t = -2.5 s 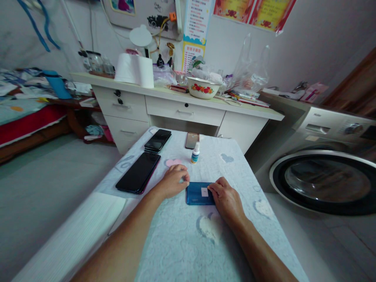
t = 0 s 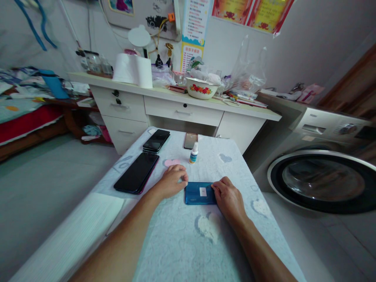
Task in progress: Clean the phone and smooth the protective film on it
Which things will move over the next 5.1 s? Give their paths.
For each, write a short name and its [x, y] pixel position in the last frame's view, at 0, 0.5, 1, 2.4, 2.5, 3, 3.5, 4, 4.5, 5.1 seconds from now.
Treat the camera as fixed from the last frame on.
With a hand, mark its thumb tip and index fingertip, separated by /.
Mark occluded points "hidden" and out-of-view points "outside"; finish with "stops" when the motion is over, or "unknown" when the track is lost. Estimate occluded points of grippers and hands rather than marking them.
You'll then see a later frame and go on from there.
right hand: [215, 186]/[212, 188] [210, 186]/[207, 189] [221, 184]/[217, 186] [222, 181]/[220, 183] [225, 181]/[222, 183] [226, 181]/[222, 183] [218, 181]/[214, 183] [226, 181]/[223, 183] [218, 181]/[215, 183] [226, 181]/[224, 183]

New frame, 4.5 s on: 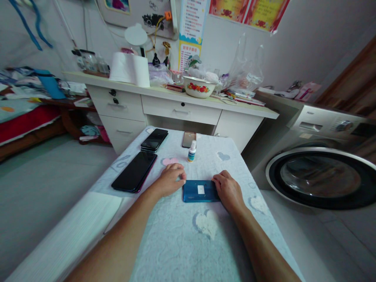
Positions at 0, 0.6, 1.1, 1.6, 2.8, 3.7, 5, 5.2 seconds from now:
right hand: [215, 179]/[212, 180] [223, 178]/[221, 180] [221, 180]/[219, 182] [218, 183]/[215, 185] [220, 186]/[216, 188] [222, 190]/[220, 192] [217, 187]/[214, 189] [216, 188]/[214, 189]

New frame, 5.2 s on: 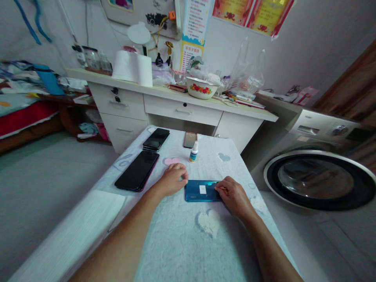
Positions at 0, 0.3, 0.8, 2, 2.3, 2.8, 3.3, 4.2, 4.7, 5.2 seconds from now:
right hand: [218, 188]/[216, 189] [218, 188]/[216, 188] [222, 183]/[219, 185] [217, 185]/[215, 186] [220, 182]/[218, 184] [220, 182]/[218, 184] [216, 185]/[213, 187] [222, 179]/[220, 182] [224, 179]/[222, 182] [220, 181]/[218, 184]

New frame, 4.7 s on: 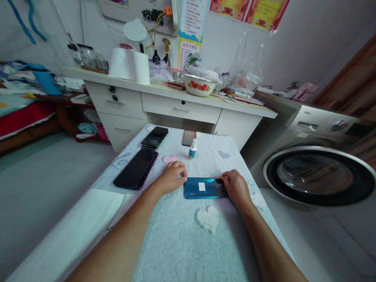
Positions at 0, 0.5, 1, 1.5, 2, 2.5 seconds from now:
small white cleaning wipe: hidden hidden [216, 184] [219, 187] [224, 184] [220, 182]
right hand: [223, 176]/[221, 178] [218, 178]/[217, 181] [218, 183]/[215, 185] [223, 187]/[219, 188] [225, 182]/[223, 183] [222, 181]/[219, 182]

